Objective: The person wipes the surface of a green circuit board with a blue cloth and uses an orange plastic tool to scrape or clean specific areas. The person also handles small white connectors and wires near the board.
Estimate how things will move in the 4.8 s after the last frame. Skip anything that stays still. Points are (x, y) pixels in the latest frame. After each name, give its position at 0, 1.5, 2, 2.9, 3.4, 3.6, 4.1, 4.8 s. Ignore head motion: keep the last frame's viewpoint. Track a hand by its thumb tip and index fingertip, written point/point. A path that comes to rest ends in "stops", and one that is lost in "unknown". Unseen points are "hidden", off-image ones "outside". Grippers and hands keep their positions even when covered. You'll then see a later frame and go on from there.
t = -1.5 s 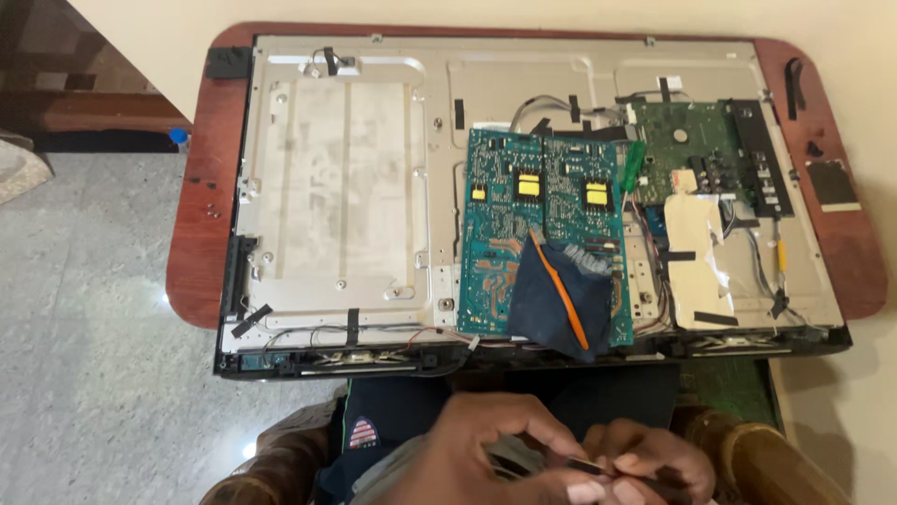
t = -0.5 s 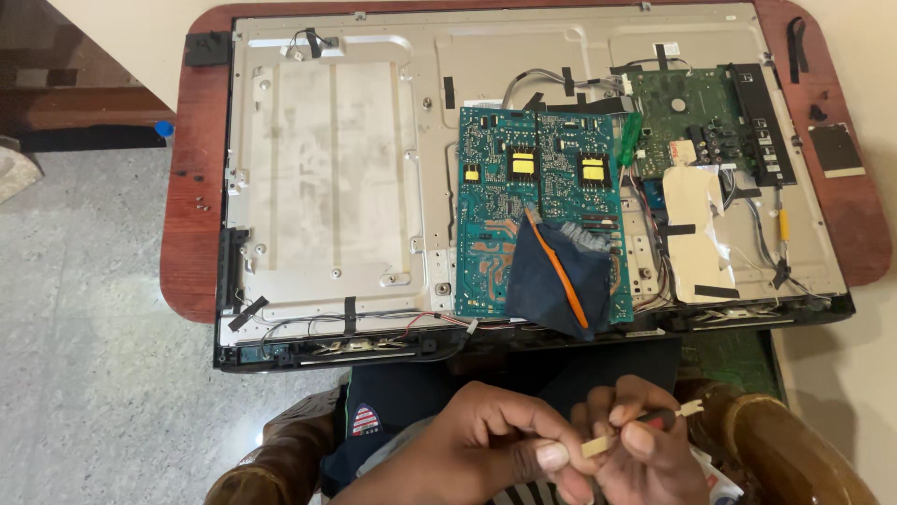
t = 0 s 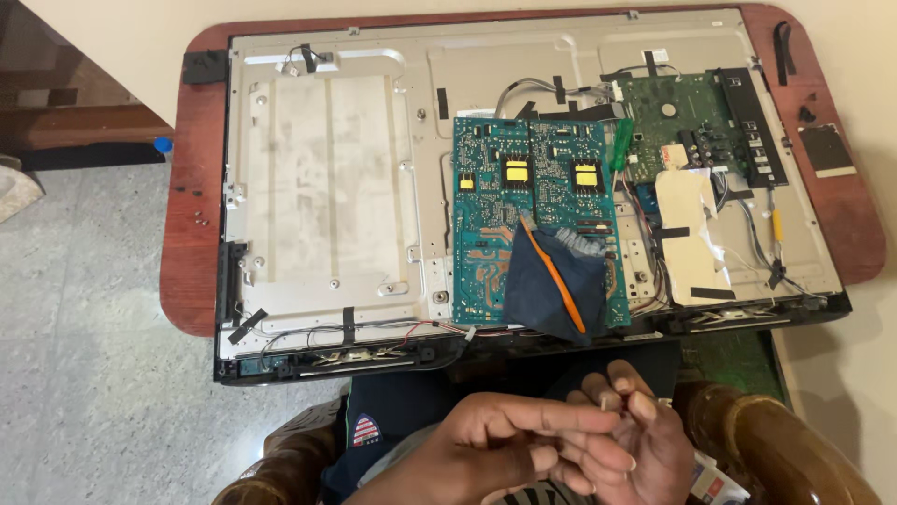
orange toothbrush: (555, 276) (545, 273) (537, 335) (500, 345) (494, 349) (495, 345) (492, 347) (520, 289)
left hand: (555, 459)/(609, 425) (448, 312)/(449, 323) (455, 313)/(446, 313) stops
right hand: (645, 401)/(630, 396) (563, 307)/(562, 288) (544, 369)/(520, 329) (538, 388)/(513, 340) (532, 380)/(515, 332) (532, 372)/(515, 337) (522, 372)/(507, 323) (518, 345)/(509, 311)

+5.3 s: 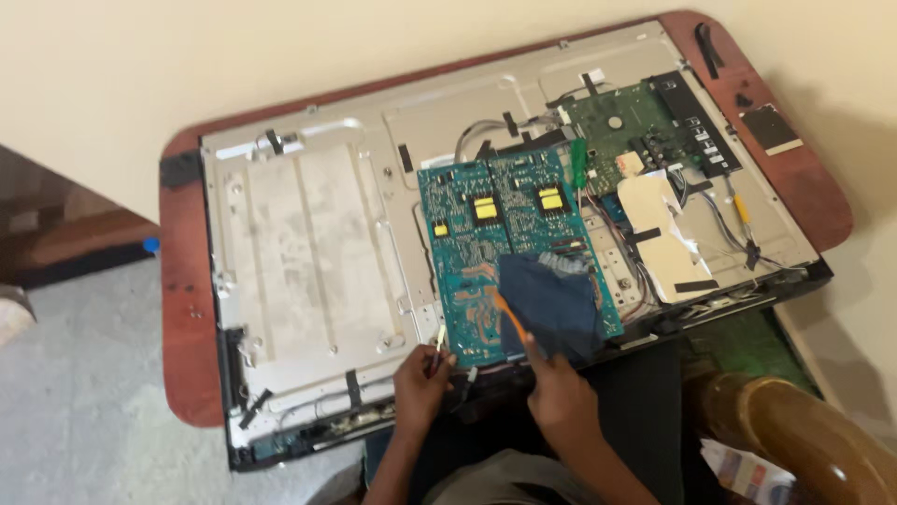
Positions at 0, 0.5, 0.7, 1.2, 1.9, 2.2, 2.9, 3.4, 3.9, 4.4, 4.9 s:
orange toothbrush: (524, 335) (522, 338) (512, 380) (499, 391) (511, 379) (500, 396) (579, 307) (570, 310) (574, 323) stops
small dark scraper tool with pale tips: (437, 351) (438, 352) (440, 355) (441, 354) (443, 349) (443, 354) (440, 357) (439, 357) (479, 364) (485, 362) (493, 353)
left hand: (454, 358)/(447, 359) (455, 360)/(447, 361) (455, 358)/(447, 359) (455, 357)/(449, 355) (453, 356)/(447, 354) (452, 358)/(447, 358) (451, 356)/(453, 353) (445, 354)/(450, 354) (478, 370)/(473, 365) (482, 366)/(477, 361) (465, 357)/(449, 320)
right hand: (532, 400)/(512, 352) (538, 405)/(516, 358) (541, 416)/(514, 365) (537, 422)/(510, 371) (540, 435)/(519, 381) (537, 438)/(515, 388) (585, 348)/(591, 323) (575, 349)/(585, 327) (493, 403)/(494, 371) (497, 394)/(492, 353) (494, 370)/(491, 351)

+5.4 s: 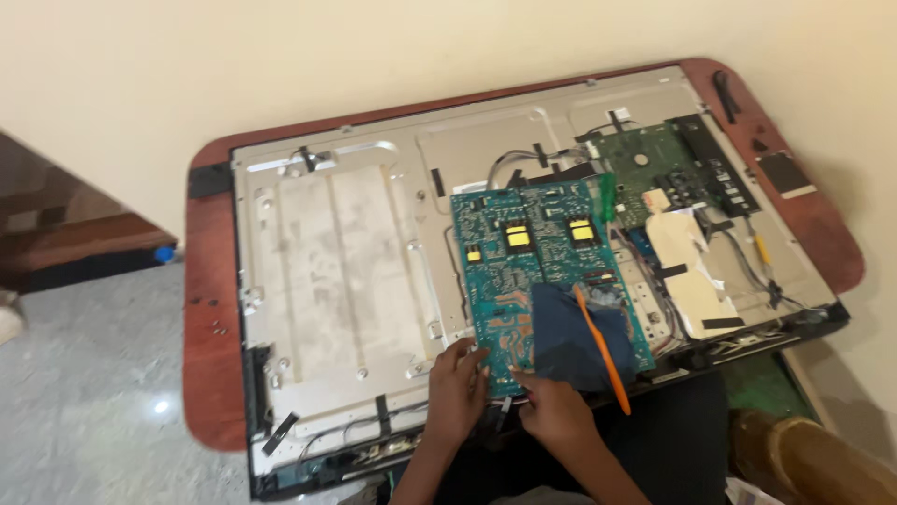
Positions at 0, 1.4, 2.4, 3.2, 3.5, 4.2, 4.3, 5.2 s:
small dark scraper tool with pale tips: (523, 382) (512, 369) (508, 369) (507, 368) (509, 373) (508, 373) (504, 363) (510, 371)
right hand: (525, 408)/(514, 370) (520, 400)/(509, 365) (511, 396)/(504, 361) stops

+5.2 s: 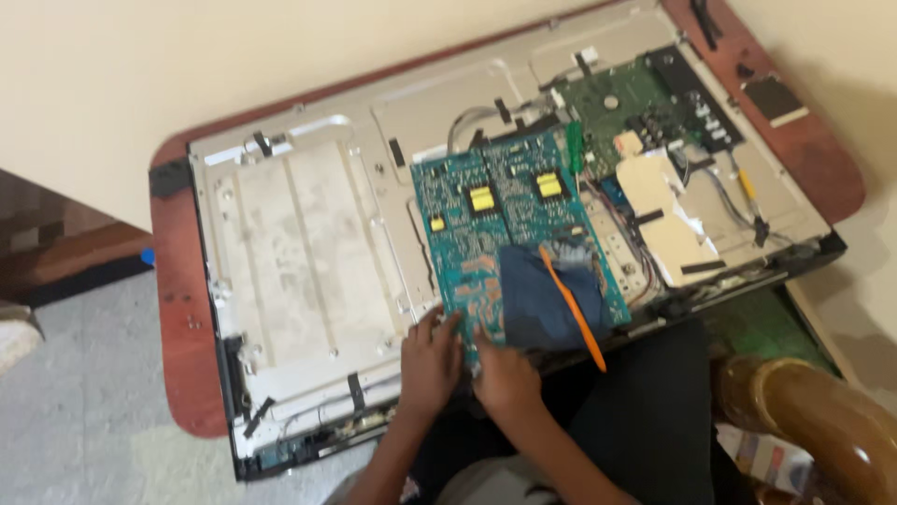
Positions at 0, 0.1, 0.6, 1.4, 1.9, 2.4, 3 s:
left hand: (455, 342)/(454, 311) (454, 341)/(454, 312) (457, 341)/(457, 312) (455, 340)/(453, 310) (454, 340)/(453, 310) (455, 347)/(450, 321) outside/(569, 500)
right hand: (481, 364)/(474, 324) (483, 363)/(474, 325) (488, 363)/(475, 324) (484, 362)/(473, 323) (487, 365)/(475, 328) (488, 375)/(470, 329) (592, 452)/(578, 417)

